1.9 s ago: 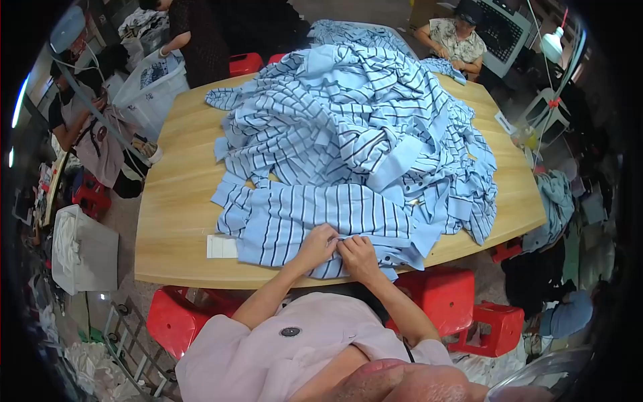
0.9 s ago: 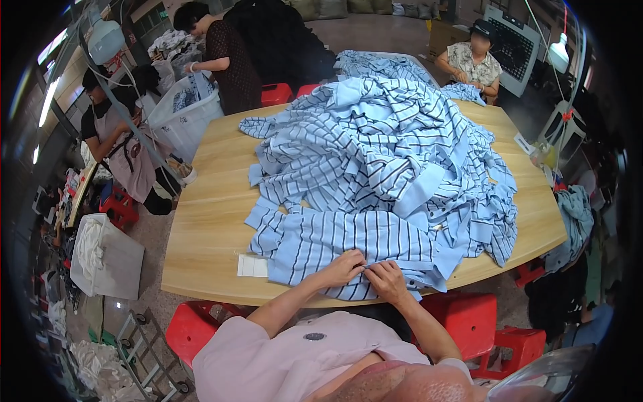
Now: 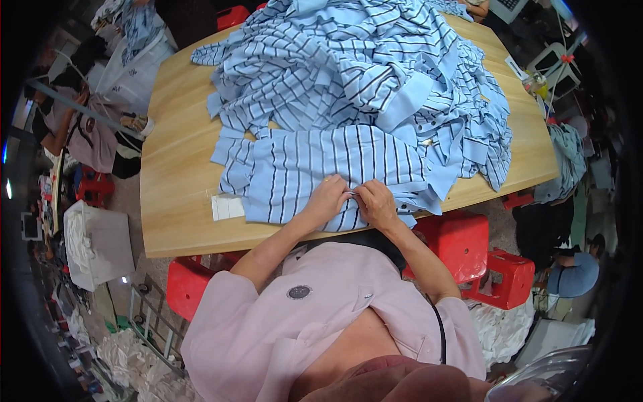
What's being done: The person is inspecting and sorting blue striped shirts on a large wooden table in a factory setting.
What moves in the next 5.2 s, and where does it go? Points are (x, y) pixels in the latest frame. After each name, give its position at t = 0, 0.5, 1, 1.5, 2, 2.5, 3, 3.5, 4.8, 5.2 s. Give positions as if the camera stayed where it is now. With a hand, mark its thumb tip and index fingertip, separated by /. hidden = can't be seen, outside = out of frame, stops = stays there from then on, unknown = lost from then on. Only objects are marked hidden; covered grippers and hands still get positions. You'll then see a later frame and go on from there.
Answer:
blue striped shirt: (330, 171) (327, 176) (337, 179) (340, 179) (343, 177) (335, 179) (332, 178) (340, 173) (341, 180) (343, 181)
left hand: (349, 196)/(345, 192) (347, 200)/(345, 197) (347, 204)/(354, 198) (364, 194)/(366, 190) (366, 196)/(364, 193) (364, 195)/(364, 191) (367, 194)/(364, 193) (366, 195)/(364, 193) (359, 204)/(355, 202) (359, 204)/(365, 200)
right hand: (357, 196)/(357, 193) (358, 200)/(358, 198) (370, 206)/(371, 201) (371, 210)/(371, 200) (371, 207)/(374, 201) (370, 204)/(371, 199) (374, 207)/(371, 200) (374, 205)/(372, 199) (371, 210)/(369, 206) (384, 207)/(387, 204)

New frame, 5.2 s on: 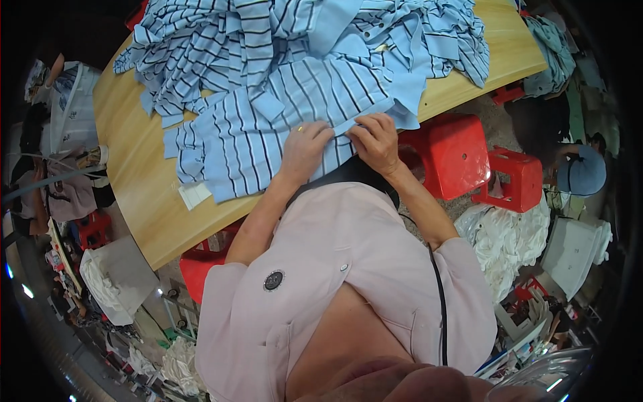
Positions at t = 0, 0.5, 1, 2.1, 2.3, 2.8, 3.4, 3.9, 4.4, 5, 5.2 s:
left hand: (324, 138)/(328, 133) (342, 138)/(340, 132) (349, 126)/(346, 125) (358, 123)/(356, 120) (355, 122)/(352, 120) (359, 132)/(356, 124) (358, 129)/(355, 126) (352, 137)/(354, 132) (339, 145)/(356, 130) (346, 145)/(350, 134) (350, 137)/(351, 132)
right hand: (353, 134)/(354, 130) (357, 140)/(354, 132) (357, 135)/(355, 130) (362, 131)/(364, 129) (361, 131)/(361, 128) (363, 132)/(364, 131) (364, 128)/(365, 124) (362, 127)/(365, 126) (377, 137)/(379, 129) (371, 131)/(369, 119) (374, 135)/(373, 127)

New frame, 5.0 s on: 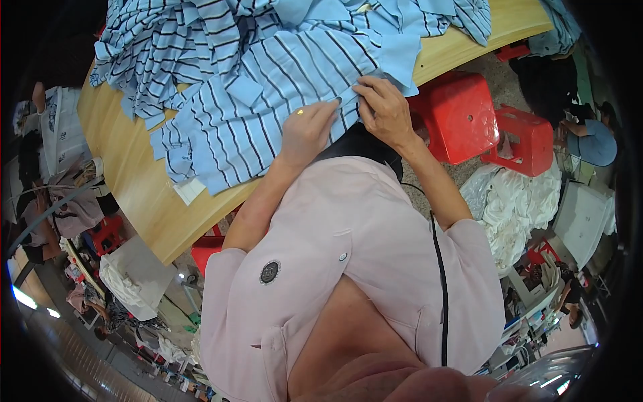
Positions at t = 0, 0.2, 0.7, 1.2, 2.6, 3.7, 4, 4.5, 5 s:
left hand: (335, 118)/(338, 106) (339, 109)/(339, 103) (352, 100)/(349, 89) (355, 91)/(352, 88) (357, 95)/(351, 92) (345, 103)/(351, 98) (342, 110)/(358, 94) (365, 81)/(365, 76) (370, 78)/(366, 75)
right hand: (363, 99)/(358, 88) (366, 104)/(363, 95) (365, 109)/(366, 98) (367, 103)/(365, 94) (369, 99)/(367, 96) (360, 94)/(357, 90) (375, 95)/(373, 89) (383, 97)/(380, 87) (379, 92)/(377, 83)

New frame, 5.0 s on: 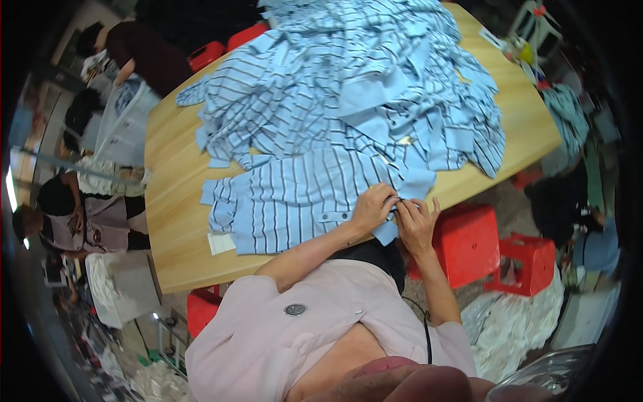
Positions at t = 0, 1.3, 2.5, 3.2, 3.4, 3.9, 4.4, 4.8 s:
blue striped shirt: (313, 199) (323, 195) (305, 201) (323, 190) (321, 189) (322, 190) (319, 196) (315, 199)
left hand: (396, 199)/(393, 197) (397, 198)/(394, 198) (403, 210)/(402, 204) (384, 203)/(383, 203) (380, 204)/(387, 200) (377, 230)/(393, 213) (371, 236)/(384, 214) (370, 239)/(387, 220)
right hand: (400, 212)/(400, 204) (402, 212)/(400, 205) (410, 209)/(410, 204) (391, 213)/(391, 210) (391, 210)/(392, 206) (412, 206)/(420, 204) (403, 205)/(421, 199) (398, 202)/(418, 195)

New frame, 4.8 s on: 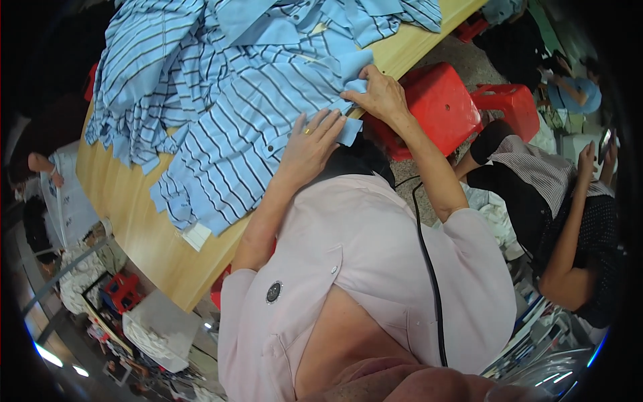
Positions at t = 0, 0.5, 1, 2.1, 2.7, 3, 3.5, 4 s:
blue striped shirt: (256, 136) (261, 137) (239, 138) (276, 132) hidden hidden hidden hidden
blue striped shirt: (141, 58) (141, 58) (141, 58) (141, 58) (141, 58) (141, 58) (143, 36) (95, 120)
left hand: (335, 146)/(342, 118) (282, 154)/(278, 143) (280, 133)/(256, 105) (239, 153)/(208, 148) (232, 161)/(206, 158) (237, 126)/(212, 118) (159, 40)/(151, 36) (67, 217)/(75, 202)
right hand: (345, 94)/(364, 79) (360, 67)/(369, 67) (339, 80)/(367, 58) (298, 126)/(282, 100) (196, 13)/outside (302, 80)/(297, 49) (305, 80)/(306, 52) (305, 85)/(308, 52)

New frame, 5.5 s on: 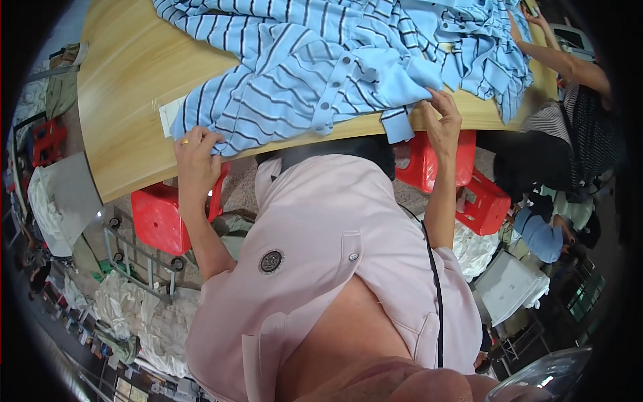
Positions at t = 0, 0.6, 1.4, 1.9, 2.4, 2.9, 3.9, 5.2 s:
blue striped shirt: (301, 85) (303, 89) (306, 68) (325, 66) (330, 63) (335, 81) (325, 96) (300, 34)
left hand: (212, 155)/(219, 138) (324, 133)/(316, 124) (287, 42)/(278, 39) (313, 106)/(318, 49) (293, 85)/(305, 46) (297, 98)/(294, 74) (302, 134)/(324, 120) outside
right hand: (423, 105)/(426, 91) (398, 103)/(412, 95) (416, 66)/(438, 54) (454, 76)/(462, 62) (440, 85)/(452, 65) (445, 90)/(452, 82) (390, 126)/(392, 135) (474, 46)/(479, 32)

